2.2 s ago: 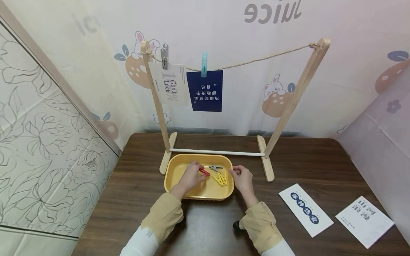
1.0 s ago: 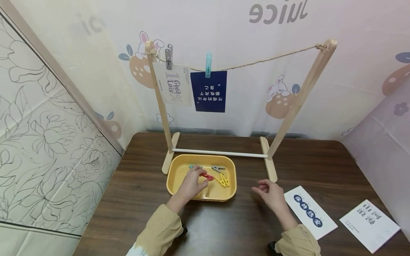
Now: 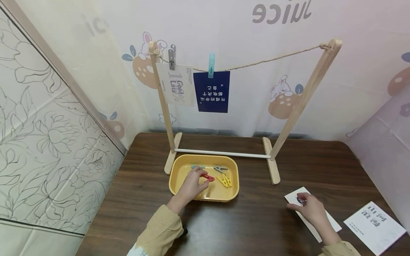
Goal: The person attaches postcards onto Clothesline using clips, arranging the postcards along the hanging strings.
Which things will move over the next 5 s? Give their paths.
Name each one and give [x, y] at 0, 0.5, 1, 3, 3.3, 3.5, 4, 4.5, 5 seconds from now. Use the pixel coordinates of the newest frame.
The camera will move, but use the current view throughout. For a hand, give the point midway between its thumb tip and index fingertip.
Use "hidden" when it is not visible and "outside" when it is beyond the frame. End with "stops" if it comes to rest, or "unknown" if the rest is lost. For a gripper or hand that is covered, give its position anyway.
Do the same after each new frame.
red clothespin: [209, 178] [209, 179] [209, 180] [211, 173] [213, 170] [216, 168] [219, 164] [223, 154] [225, 140]
white postcard with four navy circles: [313, 214] [312, 214] [312, 214] hidden [315, 214] [311, 209] [295, 194] [281, 180] [270, 166]
left hand: [214, 180] [214, 181] [214, 182] [217, 175] [220, 172] [222, 170] [226, 166] [230, 157] [231, 144]
right hand: [301, 202] [315, 207] [320, 211] unknown

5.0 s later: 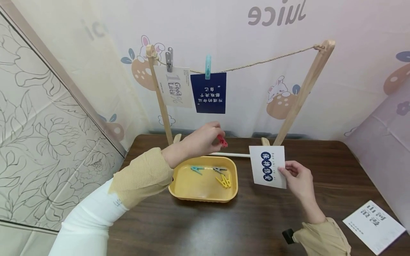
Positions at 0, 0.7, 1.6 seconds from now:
red clothespin: [222, 141] [229, 124] hidden
white postcard with four navy circles: [268, 166] [262, 150] hidden
left hand: [229, 144] [237, 125] unknown
right hand: [289, 168] [282, 151] unknown

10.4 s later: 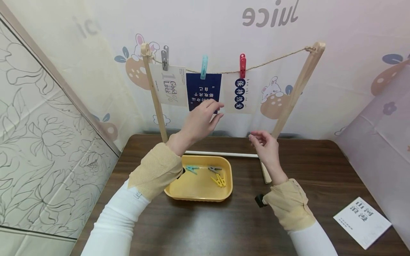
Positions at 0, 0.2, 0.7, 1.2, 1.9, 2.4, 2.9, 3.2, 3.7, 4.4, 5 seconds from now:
left hand: [230, 110] [226, 118] [222, 137] [213, 153] [203, 164] [202, 169] [203, 170] [201, 169] stops
right hand: [257, 135] [254, 141] [245, 155] [241, 164] [238, 174] stops

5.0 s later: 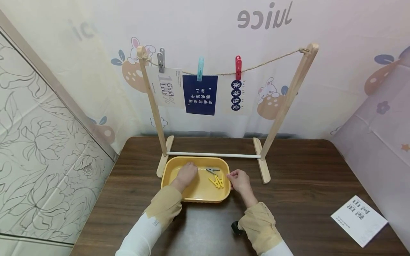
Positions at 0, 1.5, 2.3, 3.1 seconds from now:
right hand: [235, 177] [260, 187] [299, 196] [342, 207]

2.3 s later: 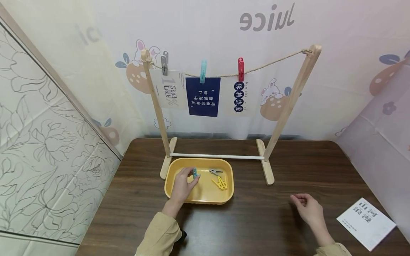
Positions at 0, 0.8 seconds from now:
right hand: [303, 198] [348, 209]

